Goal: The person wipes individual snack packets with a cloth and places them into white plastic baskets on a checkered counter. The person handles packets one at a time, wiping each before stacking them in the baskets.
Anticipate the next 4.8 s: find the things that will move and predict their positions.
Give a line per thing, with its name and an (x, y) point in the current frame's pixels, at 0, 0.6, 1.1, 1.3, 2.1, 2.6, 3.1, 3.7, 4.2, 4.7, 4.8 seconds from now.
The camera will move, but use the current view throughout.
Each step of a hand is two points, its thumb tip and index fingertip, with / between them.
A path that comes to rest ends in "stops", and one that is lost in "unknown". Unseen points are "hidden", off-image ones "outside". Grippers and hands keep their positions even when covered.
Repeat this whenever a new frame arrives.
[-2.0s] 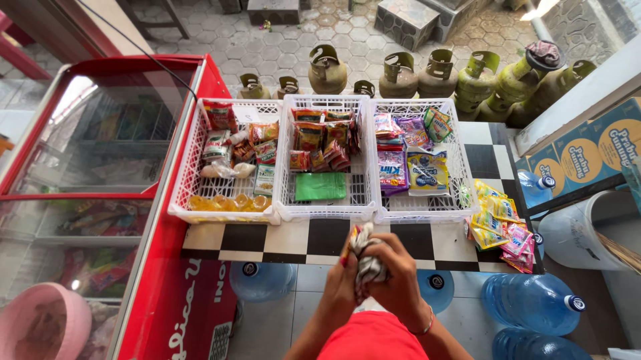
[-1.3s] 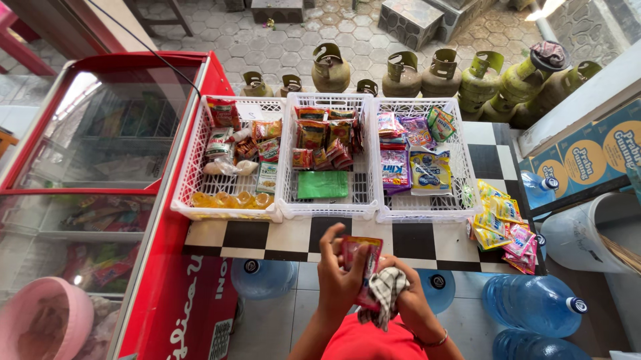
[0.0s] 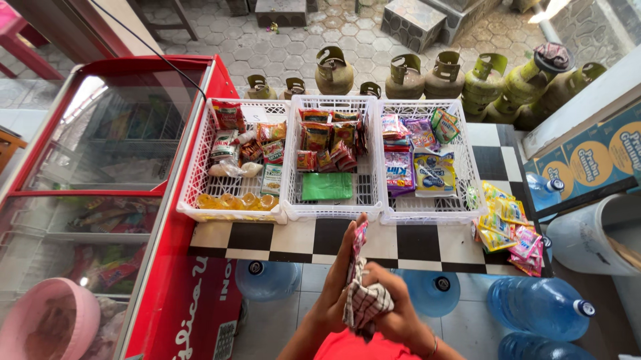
checkered cloth: (366, 302) (379, 300) (395, 290) (403, 282) (376, 259) (375, 239) (399, 236) (407, 251) stops
pink Klin sachet: (359, 245) (383, 261) (382, 257) (378, 269) (356, 247) (332, 244) (347, 239) (416, 164) (392, 130) (396, 122) (400, 124)
left hand: (355, 281)/(349, 221) (363, 299)/(377, 237) (369, 288)/(374, 233) (375, 279)/(354, 226) (355, 258)/(366, 244) (316, 235)/(337, 230) (344, 232)/(345, 226) (406, 161)/(391, 147) (406, 136)/(398, 122) (411, 139)/(402, 125) (413, 139)/(404, 126)
right hand: (360, 300)/(365, 284) (366, 283)/(366, 268) (383, 297)/(384, 255) (383, 287)/(376, 272) (366, 260)/(371, 237) (371, 248)/(379, 229) (381, 240)/(382, 228) (427, 173)/(425, 168) (398, 137)/(398, 135) (448, 157)/(446, 153) (492, 174)/(487, 172)

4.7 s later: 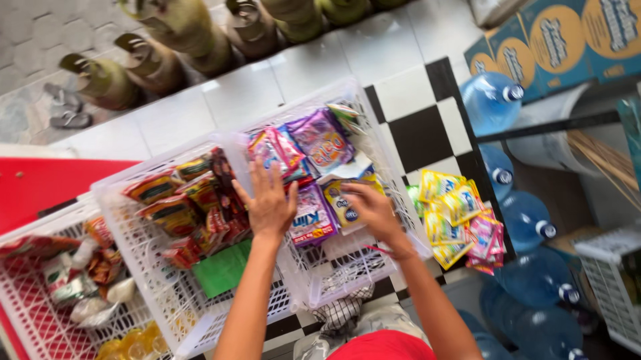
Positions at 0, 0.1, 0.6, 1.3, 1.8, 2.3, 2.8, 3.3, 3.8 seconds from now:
checkered cloth: (342, 311) (342, 311) (342, 311) (342, 311) (313, 313) outside outside outside outside
yellow Klin sachet: (461, 203) (461, 203) (471, 202) (304, 334) outside outside outside outside outside
left hand: (294, 184)/(273, 165) (296, 184)/(277, 166) (302, 192)/(286, 172) (296, 326)/(313, 310) outside outside outside outside/(296, 354) outside/(295, 339)
right hand: (350, 199)/(346, 188) (412, 195)/(406, 190) (463, 213)/(467, 202) (351, 346)/(346, 330) (334, 322)/(316, 310) outside outside outside (336, 354)/(331, 343)

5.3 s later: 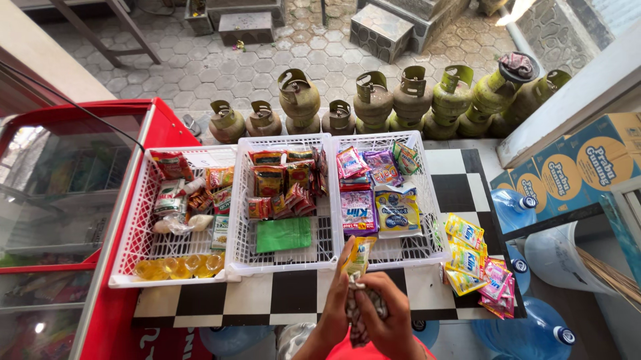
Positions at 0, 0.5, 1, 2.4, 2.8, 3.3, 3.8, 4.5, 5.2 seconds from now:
checkered cloth: (365, 310) (369, 306) (388, 321) (369, 275) (364, 288) (389, 317) (359, 289) (363, 300) (381, 314)
yellow Klin sachet: (357, 260) (356, 253) (374, 266) (350, 253) (346, 255) (371, 281) (349, 253) (302, 284) (376, 260)
left hand: (344, 276)/(353, 248) (349, 272)/(349, 235) (363, 299)/(351, 239) (359, 280)/(353, 242) (354, 272)/(357, 250) (367, 276)/(347, 244) (343, 279)/(350, 243) (296, 271)/(285, 242) (360, 266)/(345, 244)
right hand: (364, 291)/(364, 280) (368, 286)/(369, 271) (377, 294)/(369, 274) (370, 287)/(372, 259) (369, 299)/(364, 281) (390, 285)/(383, 271) (367, 302)/(363, 277) (373, 303)/(365, 287) (388, 280)/(379, 270)

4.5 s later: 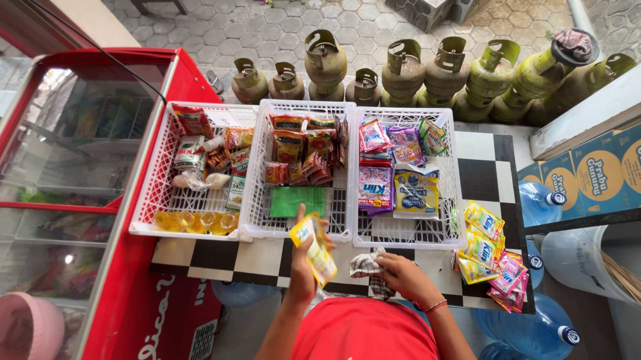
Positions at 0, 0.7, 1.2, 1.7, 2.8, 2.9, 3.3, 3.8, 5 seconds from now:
checkered cloth: (371, 270) (387, 285) stops
yellow Klin sachet: (314, 249) (391, 235) (417, 209) (433, 145) (438, 143) stops
yellow Klin sachet: (484, 220) (484, 220) (484, 220) (484, 220) (484, 220) (484, 220) (484, 220) (484, 220) (426, 245)
left hand: (310, 236)/(301, 206) (374, 238)/(361, 214) (403, 206)/(403, 196) (426, 156)/(424, 146) (420, 169)/(417, 154) (420, 169)/(417, 154) (431, 181)/(434, 162) (401, 223)/(402, 208) (388, 253)/(395, 246)
right hand: (382, 275)/(376, 259) (401, 255)/(393, 244) (430, 215)/(426, 209) (446, 147)/(446, 145) (447, 153)/(446, 152) (447, 153)/(446, 152) (445, 155)/(457, 147) (466, 248)/(469, 249) (444, 259)/(437, 248)

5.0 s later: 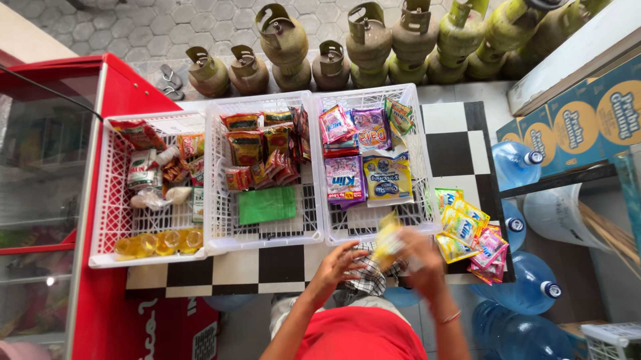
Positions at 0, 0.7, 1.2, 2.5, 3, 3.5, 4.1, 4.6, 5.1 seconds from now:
checkered cloth: (367, 276) (370, 263) (338, 278) (343, 262) (335, 299) (338, 296) (374, 259) (371, 285) (347, 295)
yellow Klin sachet: (389, 241) (307, 268) (288, 252) (317, 240) (333, 249) (330, 260) (320, 260) (348, 267) (335, 245)
left hand: (350, 257)/(358, 246) (297, 264)/(311, 251) (281, 255)/(292, 236) (304, 271)/(315, 222) (335, 267)/(332, 223) (330, 282)/(331, 231) (305, 263)/(322, 249) (337, 266)/(343, 242) (326, 269)/(324, 226)
right hand: (408, 252)/(398, 243) (362, 292)/(347, 266) (361, 279)/(343, 269) (327, 287)/(321, 276) (343, 281)/(340, 263) (339, 280)/(340, 264) (371, 240)/(367, 227) (370, 257)/(365, 244) (339, 274)/(341, 260)

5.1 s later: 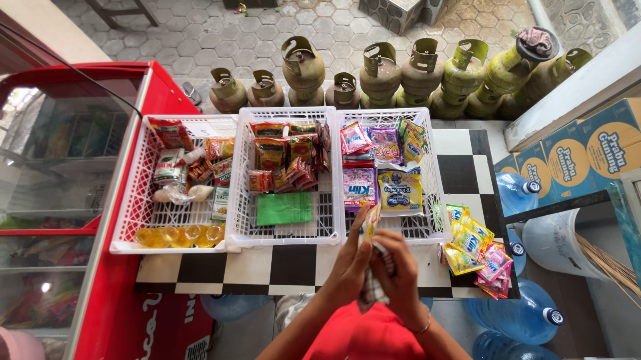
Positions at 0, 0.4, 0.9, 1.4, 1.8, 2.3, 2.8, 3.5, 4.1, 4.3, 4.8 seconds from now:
checkered cloth: (377, 274) (378, 264) (377, 266) (379, 258) (384, 278) (393, 262) (397, 234) (394, 235) (390, 229) (374, 240) (391, 226)
yellow Klin sachet: (371, 224) (369, 221) (369, 220) (366, 226) (382, 224) (349, 230) (380, 250) (376, 231) (367, 232) (357, 229) (372, 242)
left hand: (364, 241)/(361, 206) (368, 244)/(362, 206) (363, 242)/(367, 211) (359, 244)/(359, 209) (373, 256)/(361, 209) (342, 232)/(360, 223) (374, 261)/(386, 237) (371, 248)/(376, 224) (375, 247)/(374, 219) (361, 239)/(366, 211) (372, 255)/(383, 245)
right hand: (372, 253)/(376, 238) (376, 251)/(380, 236) (374, 253)/(379, 239) (382, 249)/(384, 226) (385, 249)/(381, 230) (396, 244)/(394, 234) (389, 227)/(397, 216) (383, 227)/(390, 219) (381, 222)/(390, 213) (367, 238)/(376, 224) (379, 218)/(389, 212)

